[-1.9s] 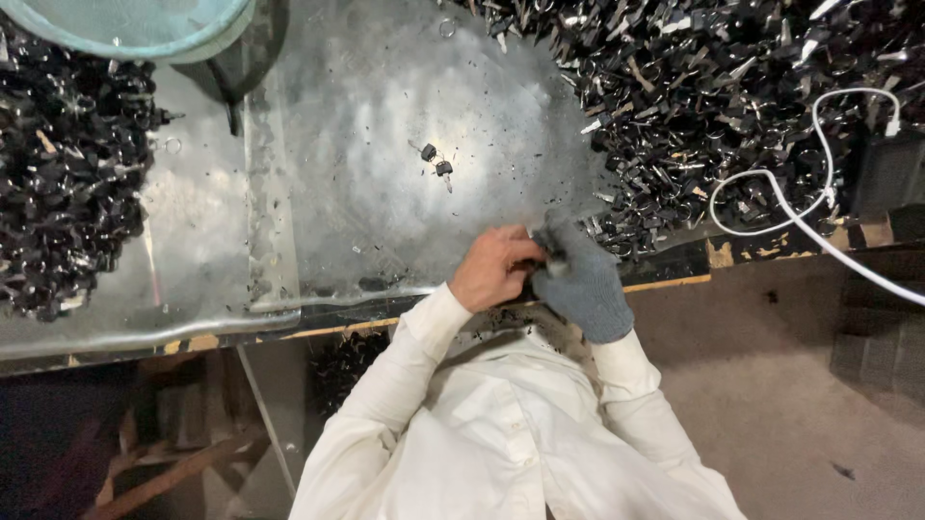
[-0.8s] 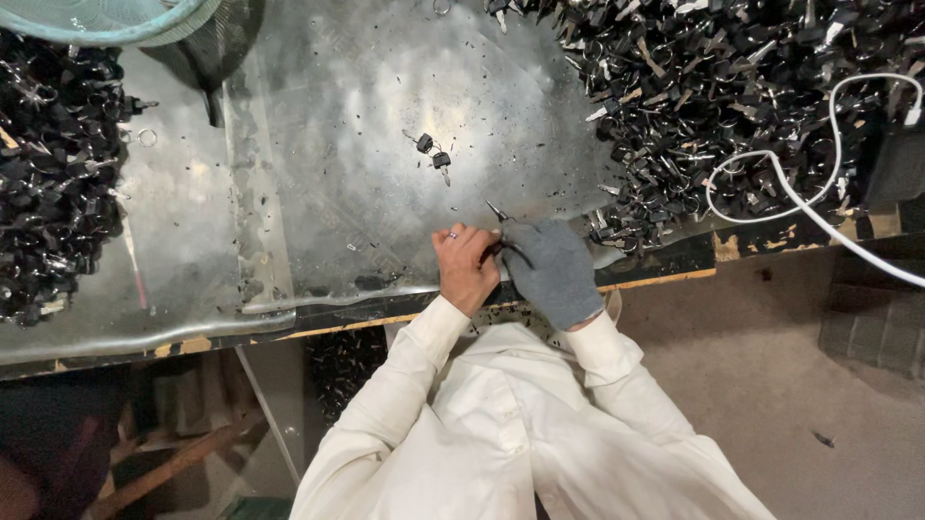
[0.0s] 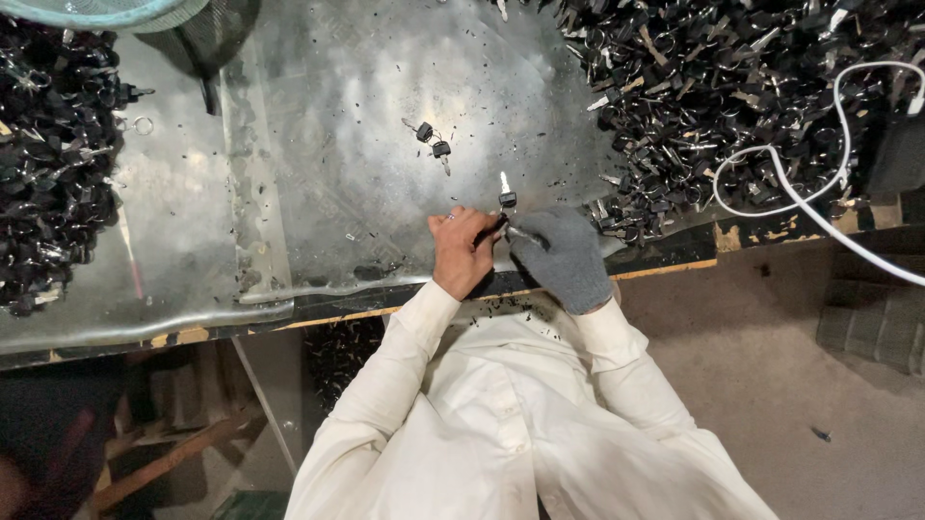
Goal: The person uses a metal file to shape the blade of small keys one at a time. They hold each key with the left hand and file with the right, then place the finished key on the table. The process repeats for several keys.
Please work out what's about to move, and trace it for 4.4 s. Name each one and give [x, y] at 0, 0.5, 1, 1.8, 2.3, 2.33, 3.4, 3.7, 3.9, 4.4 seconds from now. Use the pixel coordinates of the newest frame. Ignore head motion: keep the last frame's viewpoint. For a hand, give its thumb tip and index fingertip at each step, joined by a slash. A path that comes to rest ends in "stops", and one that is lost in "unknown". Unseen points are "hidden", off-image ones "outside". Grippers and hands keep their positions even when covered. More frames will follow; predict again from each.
metal file with wrapped handle: [528, 235] [501, 248] [522, 223] [520, 252] [517, 246] [517, 251] [546, 239] [555, 193] [536, 245] [539, 237]
pair of black-headed keys on a ring: [506, 208] [502, 209] [507, 202] [507, 216] [498, 212] [490, 211] [511, 255] [520, 196] [508, 215] [514, 203]
left hand: [490, 233]/[495, 223] [473, 241]/[492, 210] [488, 222]/[495, 205] [488, 241]/[478, 211] [467, 238]/[473, 215] [464, 235]/[469, 215] [514, 274]/[506, 256] [498, 225]/[509, 209] [511, 236]/[513, 221] [510, 218]/[505, 204]
right hand: [515, 236]/[513, 219] [507, 249]/[506, 226] [511, 227]/[510, 213] [514, 253]/[513, 229] [510, 248]/[508, 226] [509, 254]/[507, 230] [523, 257]/[530, 206] [546, 200]/[583, 152] [519, 250]/[519, 215] [536, 238]/[548, 204]

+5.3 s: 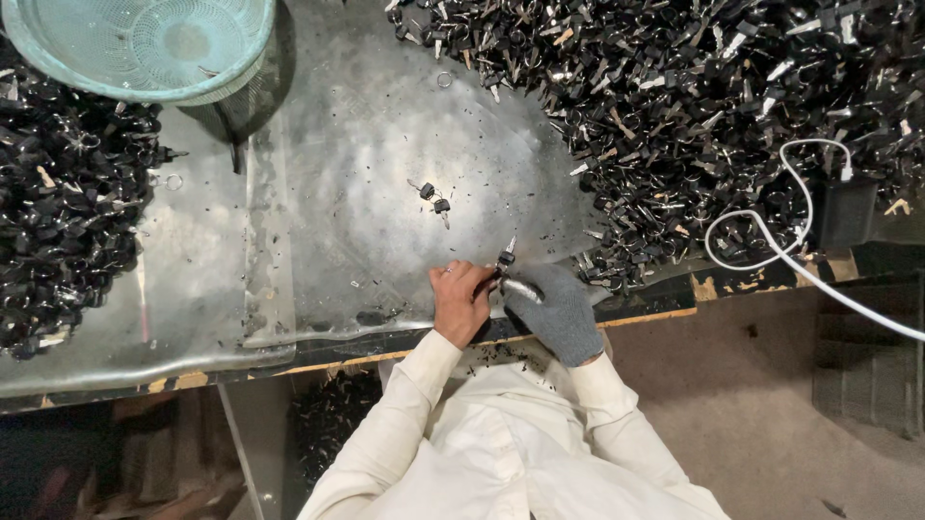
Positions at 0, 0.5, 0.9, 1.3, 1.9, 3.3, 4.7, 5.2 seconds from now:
metal file with wrapped handle: [522, 289] [501, 295] [503, 287] [510, 305] [510, 298] [542, 304] [569, 229] [560, 255]
pair of black-headed keys on a ring: [503, 266] [500, 259] [497, 262] [502, 267] [488, 265] [512, 304] [545, 236] [541, 269]
left hand: [484, 284]/[492, 273] [484, 290]/[488, 261] [485, 292]/[490, 274] [484, 286]/[476, 255] [459, 285]/[463, 268] [494, 323]/[506, 307] [506, 271]/[531, 257] [520, 277]/[543, 269]
right hand: [509, 295]/[514, 273] [503, 294]/[499, 269] [498, 288]/[498, 276] [510, 307]/[508, 286] [503, 300]/[499, 278] [517, 304]/[521, 260] [551, 254]/[567, 210] [540, 271]/[547, 200]

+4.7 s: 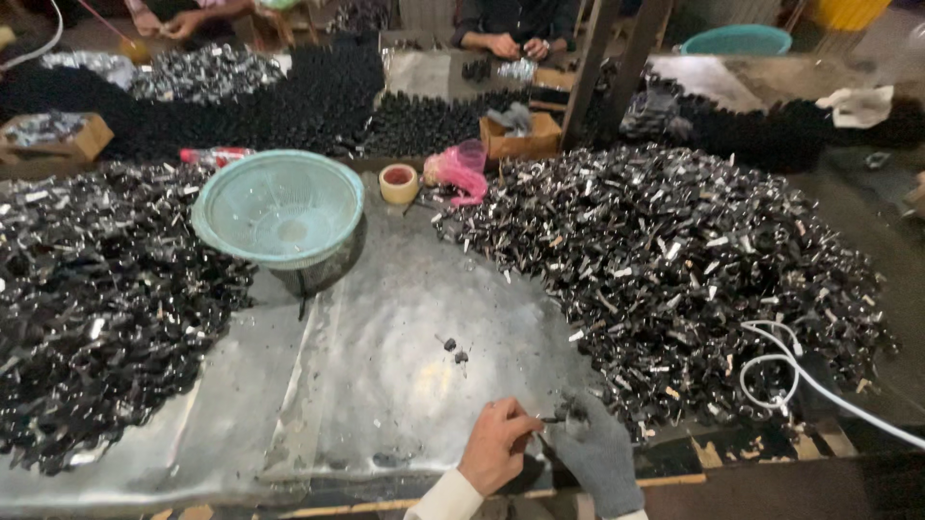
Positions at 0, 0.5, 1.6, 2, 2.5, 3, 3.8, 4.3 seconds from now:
metal file with wrapped handle: [569, 416] [563, 437] [532, 465] [518, 473] [515, 461] [523, 481] [506, 490] [523, 502]
pair of black-headed keys on a ring: [549, 419] [547, 449] [509, 449] [508, 444] [503, 443] [501, 453] [482, 475] [502, 495]
left hand: [516, 449]/[539, 435] [529, 457]/[549, 447] [502, 465]/[503, 455] [490, 476]/[505, 446] [492, 478]/[501, 448] [489, 473]/[482, 432] [481, 491]/[480, 459] [509, 510]/[496, 491]
right hand: [555, 438]/[565, 399] [547, 451]/[548, 388] [524, 472]/[531, 449] [513, 468]/[512, 448] [512, 479]/[513, 454] [518, 484]/[516, 461] [499, 487]/[496, 465] [503, 498]/[514, 458]

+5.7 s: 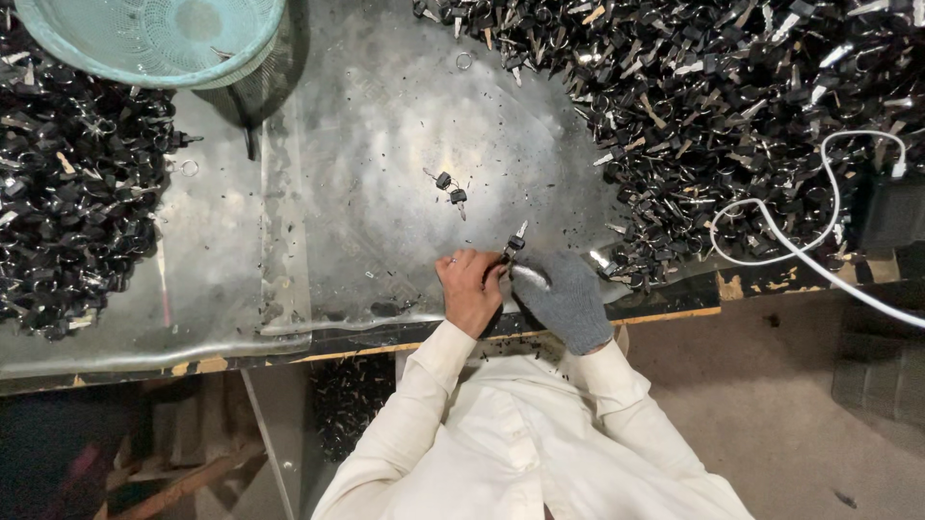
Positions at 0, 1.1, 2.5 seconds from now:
metal file with wrapped handle: [530, 274] [520, 297] hidden
left hand: [496, 269]/[498, 261] [495, 272]/[485, 241] [538, 317]/[540, 268]
right hand: [521, 278]/[524, 258] [517, 293]/[516, 271] [509, 306]/[514, 278]

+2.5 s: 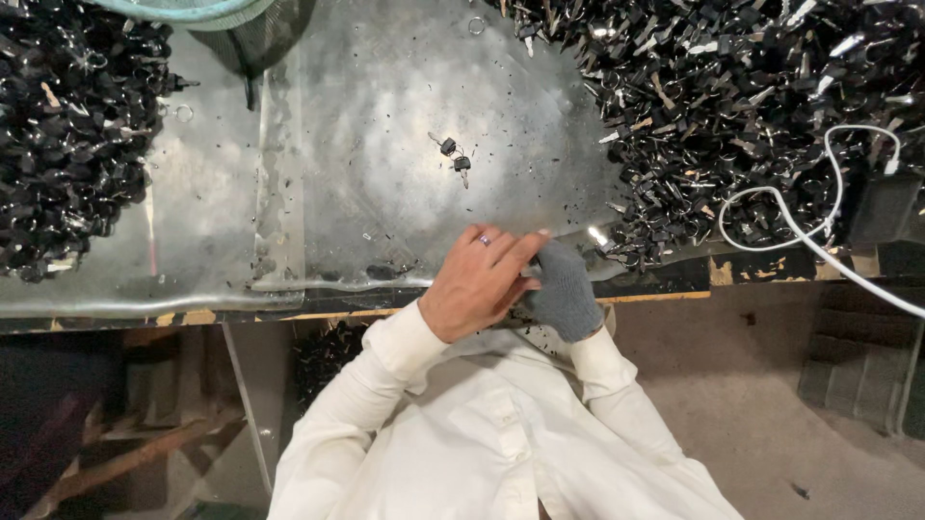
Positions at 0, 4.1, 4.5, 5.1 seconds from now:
metal file with wrapped handle: hidden [528, 245] [528, 249] [527, 280]
pair of black-headed keys on a ring: hidden [512, 239] [513, 243] [500, 278]
right hand: [503, 273]/[509, 246] [514, 258]/[520, 214] [515, 258]/[520, 216] [501, 286]/[504, 233]

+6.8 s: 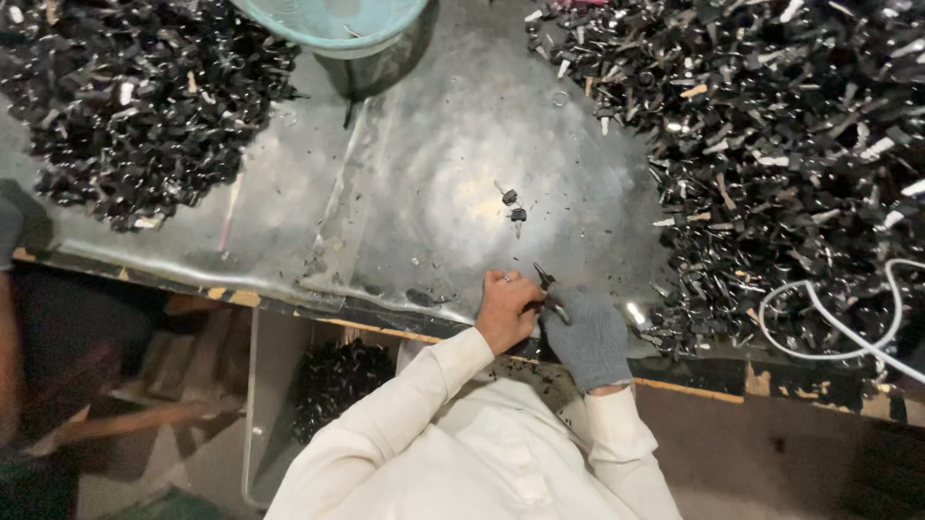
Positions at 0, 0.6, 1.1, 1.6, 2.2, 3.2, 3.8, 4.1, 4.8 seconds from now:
metal file with wrapped handle: [556, 309] [556, 317] [555, 314] [547, 332] [535, 331] [571, 305] [546, 314] [576, 350] [603, 344]
pair of black-headed keys on a ring: [545, 286] [553, 290] [555, 289] [547, 293] [531, 298] [548, 274] [541, 294] [514, 252] [484, 162]
left hand: [533, 313]/[540, 307] [534, 308]/[551, 295] [528, 316]/[545, 293] [531, 315]/[537, 284] [520, 317]/[529, 290] [544, 285]/[541, 268] [523, 307]/[531, 301] [500, 250]/[511, 228] [570, 281]/[592, 270]
right hand: [550, 318]/[555, 301] [551, 314]/[556, 302] [546, 309]/[551, 298] [544, 331]/[548, 307] [534, 334]/[538, 311] [564, 305]/[581, 285] [543, 314]/[548, 293] [556, 350]/[577, 325] [576, 342]/[600, 326]

